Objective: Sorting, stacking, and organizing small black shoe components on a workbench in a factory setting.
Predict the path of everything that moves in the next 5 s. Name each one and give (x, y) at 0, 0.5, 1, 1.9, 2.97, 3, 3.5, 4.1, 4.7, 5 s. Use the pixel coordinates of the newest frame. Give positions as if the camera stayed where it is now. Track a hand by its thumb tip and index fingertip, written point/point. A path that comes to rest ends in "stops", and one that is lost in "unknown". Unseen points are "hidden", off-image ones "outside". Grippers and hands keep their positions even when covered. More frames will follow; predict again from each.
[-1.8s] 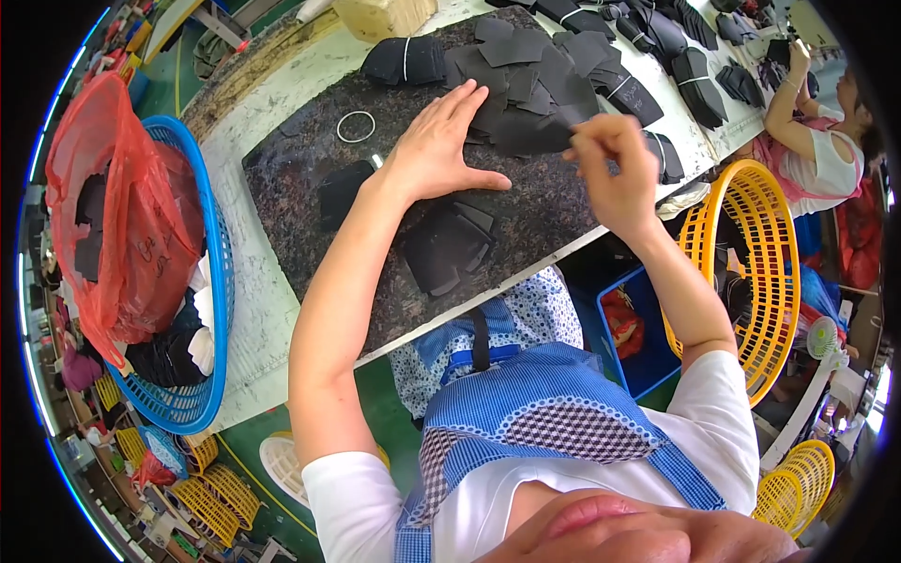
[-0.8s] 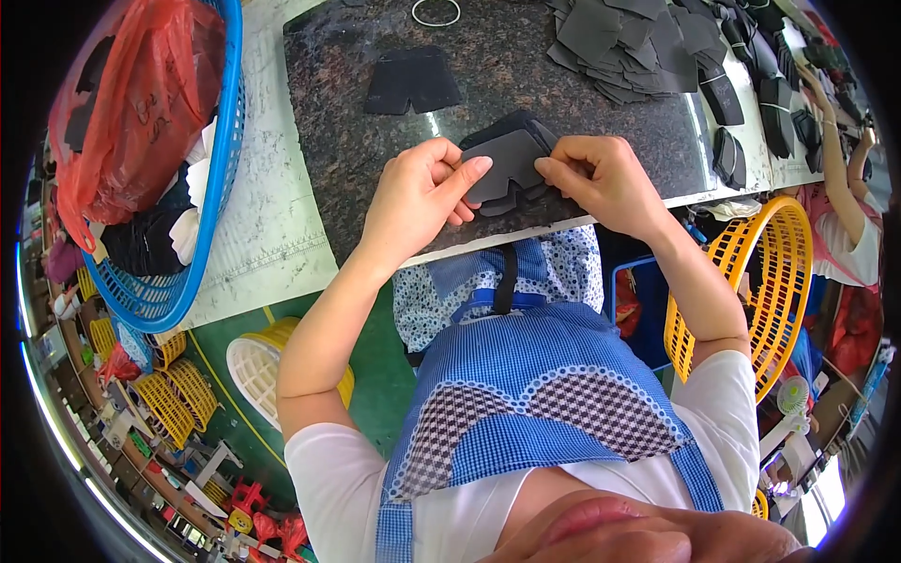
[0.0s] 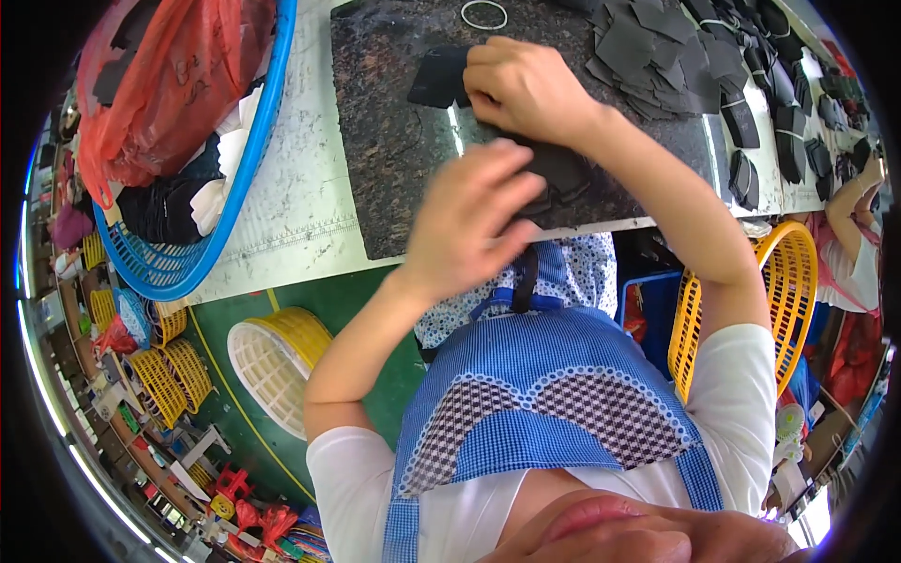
grey notched shoe piece: hidden hidden hidden (648, 10) (566, 192) (561, 178) (553, 161) (564, 169) (564, 169) hidden
black fabric shoe piece: hidden hidden (462, 70) (462, 70) (462, 70) (462, 70) (462, 70) (449, 76) (481, 90) (576, 151)
left hand: (521, 229)/(527, 177) (487, 119)/(478, 89) (649, 132)/(661, 83) (641, 126)/(652, 79) (538, 208)/(513, 225) (538, 198)/(512, 218) (535, 183)/(502, 192) (548, 253)/(540, 172) (467, 171)/(447, 122) (586, 216)/(584, 167)
right hand: (478, 99)/(484, 89) (609, 102)/(610, 87) (678, 31)/(670, 2) (670, 30)/(663, 14) (595, 194)/(602, 215) (590, 182)/(600, 201) (574, 164)/(592, 171) (486, 89)/(480, 73) (540, 119)/(539, 101) (655, 94)/(663, 70)

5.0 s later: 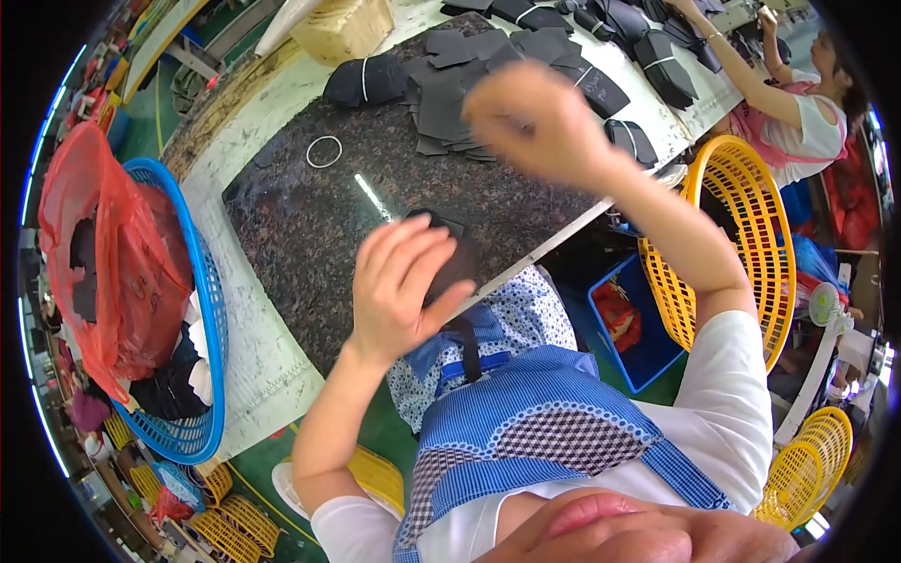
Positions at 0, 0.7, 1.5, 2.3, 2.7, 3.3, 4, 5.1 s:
black fabric shoe piece: (442, 232) (429, 249) stops
bunch of grey shoe pieces: hidden (565, 43) (464, 60) (471, 76) (439, 95) (429, 114) (429, 112) hidden
left hand: (478, 281)/(456, 241) (523, 112)/(483, 64) (479, 95)/(447, 48) (499, 144)/(476, 143) (460, 134)/(435, 138) (445, 150)/(442, 159) (409, 172)/(404, 194) (473, 94)/(453, 105)
right hand: (492, 135)/(488, 108) (582, 26)/(575, 19) (493, 37)/(481, 52) (489, 47)/(489, 82) (467, 94)/(449, 113) (454, 109)/(445, 144) (482, 90)/(468, 120) (507, 123)/(515, 93)

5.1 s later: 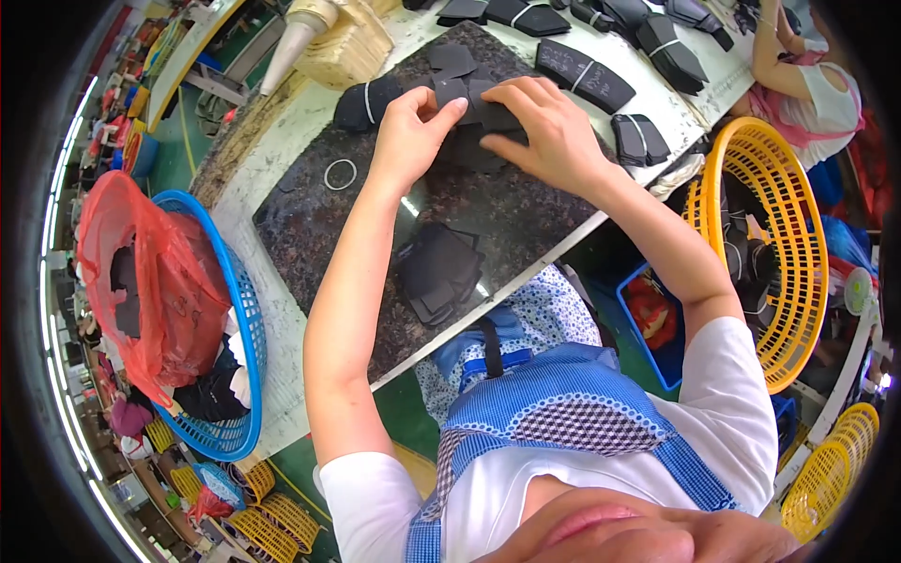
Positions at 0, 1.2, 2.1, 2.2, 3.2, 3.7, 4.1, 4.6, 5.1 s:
white rubber band: (339, 175) (339, 175) (339, 175) (339, 175) (400, 187) (460, 203) (451, 207) (530, 227) (645, 133)
stack of layered black and grey shoe pieces: (439, 270) (439, 270) (437, 266) (434, 275) (336, 287) (390, 241) (459, 220) (530, 237) (643, 138)
grey notched shoe piece: (462, 99) (453, 292) (443, 271) (443, 278) hidden hidden hidden hidden hidden
left hand: (464, 107)/(449, 120) (442, 313)/(437, 329) (451, 304)/(437, 284) (447, 299)/(414, 267) (341, 308)/(316, 279) (373, 259)/(373, 222) (462, 229)/(449, 185) (531, 251)/(522, 215) (371, 162)/(358, 145)
right hand: (498, 134)/(502, 103) (483, 286)/(500, 291) (468, 268)/(466, 224) (464, 277)/(447, 227) (345, 215)/(354, 207) (513, 155)/(456, 174) (513, 292)/(477, 214) (535, 227)/(541, 222) (644, 156)/(656, 126)

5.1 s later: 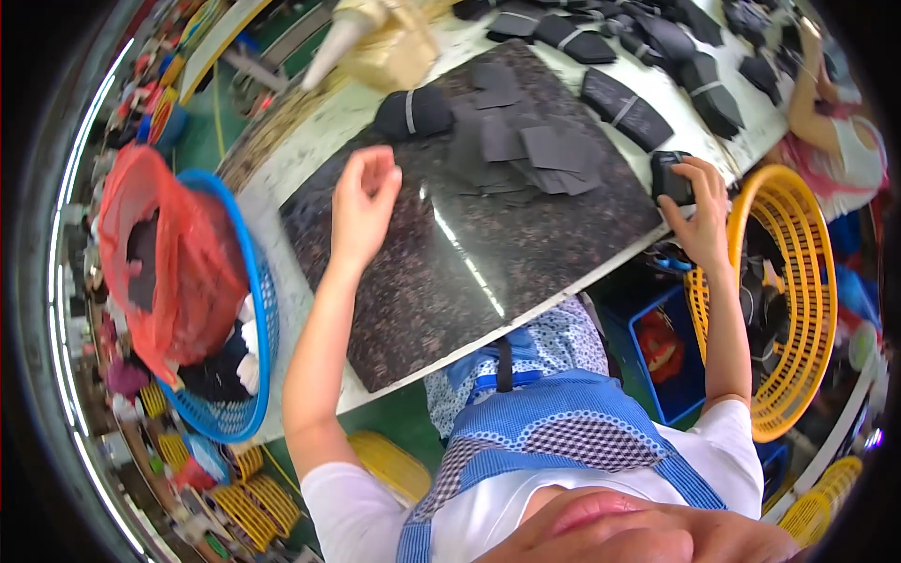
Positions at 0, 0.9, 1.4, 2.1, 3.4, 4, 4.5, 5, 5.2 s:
white rubber band: (410, 111) (354, 236) (353, 168) stops
bundle of black fabric shoe pieces: (412, 113) (358, 255) (373, 305) (415, 315) (368, 250) stops
black fabric shoe piece: hidden hidden hidden (398, 298) (417, 283) stops
grey notched shoe piece: hidden hidden hidden hidden (567, 114) (496, 263) (486, 368) (479, 355) (484, 353)
left hand: (404, 172)/(392, 153) (368, 274)/(343, 280) (370, 338)/(364, 343) (400, 331)/(399, 332) (559, 214)/(549, 158) (451, 254)/(483, 252) (499, 382)/(491, 373) (470, 359)/(454, 352) (471, 357)/(455, 354)
right hand: (671, 194)/(685, 165) (372, 248)/(379, 241) (372, 241)/(359, 237) (425, 322)/(436, 305) (575, 143)/(584, 146) (542, 237)/(545, 231) (505, 360)/(505, 346) (473, 268)/(465, 259) (484, 277)/(480, 269)

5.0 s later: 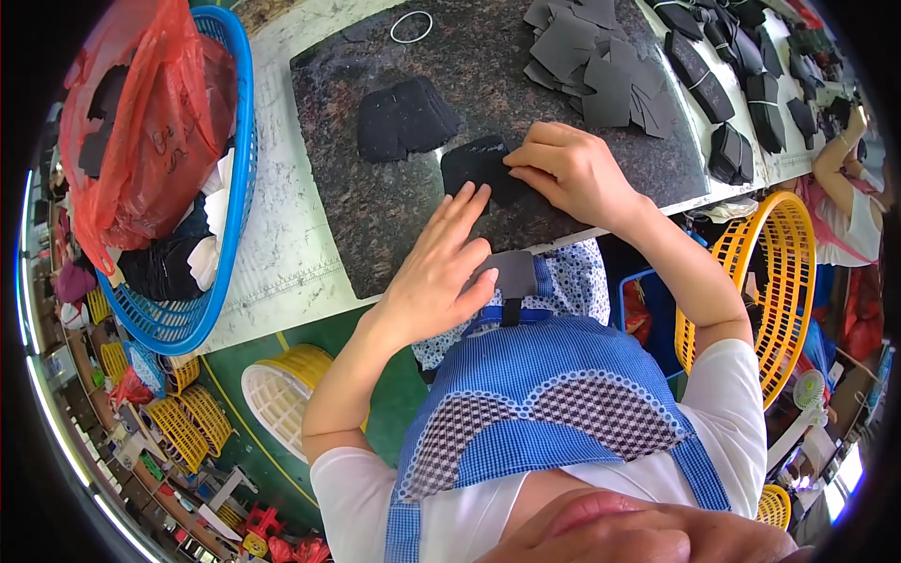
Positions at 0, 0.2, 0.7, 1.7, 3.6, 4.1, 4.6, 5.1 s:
grey notched shoe piece: (507, 273) (510, 272) (525, 277) (514, 185) hidden hidden hidden hidden
grey notched shoe piece: hidden hidden hidden hidden (499, 182) (519, 193) (488, 195) hidden
black fabric shoe piece: hidden hidden hidden hidden (399, 113) (399, 113) (394, 112) (485, 175)
left hand: (494, 275)/(477, 263) (494, 274)/(475, 266) (499, 287)/(486, 286) (533, 270)/(519, 182) (478, 194)/(469, 209) (507, 226)/(490, 178) (464, 247)/(439, 210) (433, 142)/(409, 114)
right hand: (524, 172)/(519, 159) (534, 185)/(535, 174) (578, 289)/(571, 263) (534, 177)/(539, 159) (535, 208)/(545, 220) (523, 180)/(553, 172) (422, 120)/(422, 105) (538, 200)/(529, 188)

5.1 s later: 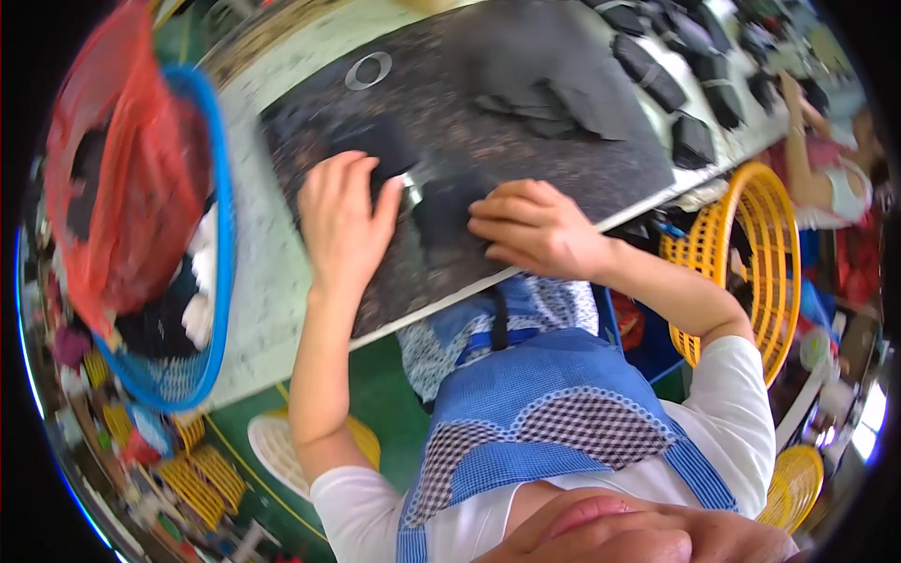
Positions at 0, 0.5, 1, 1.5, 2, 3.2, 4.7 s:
grey notched shoe piece: hidden hidden (524, 92) (545, 228) (460, 219) (466, 228) hidden
black fabric shoe piece: hidden (366, 155) (366, 155) (366, 155) (366, 155) (416, 42) (451, 213)
left hand: (401, 185)/(376, 160) (550, 197)/(564, 141) (539, 189)/(545, 135) (546, 256)/(523, 205) (446, 216)/(429, 226) (394, 192)/(371, 159) (467, 287)/(457, 296)
right hand: (508, 226)/(498, 216) (575, 106)/(580, 87) (548, 96)/(541, 81) (583, 220)/(584, 204) (494, 219)/(516, 235) (426, 85)/(433, 79) (510, 262)/(523, 270)

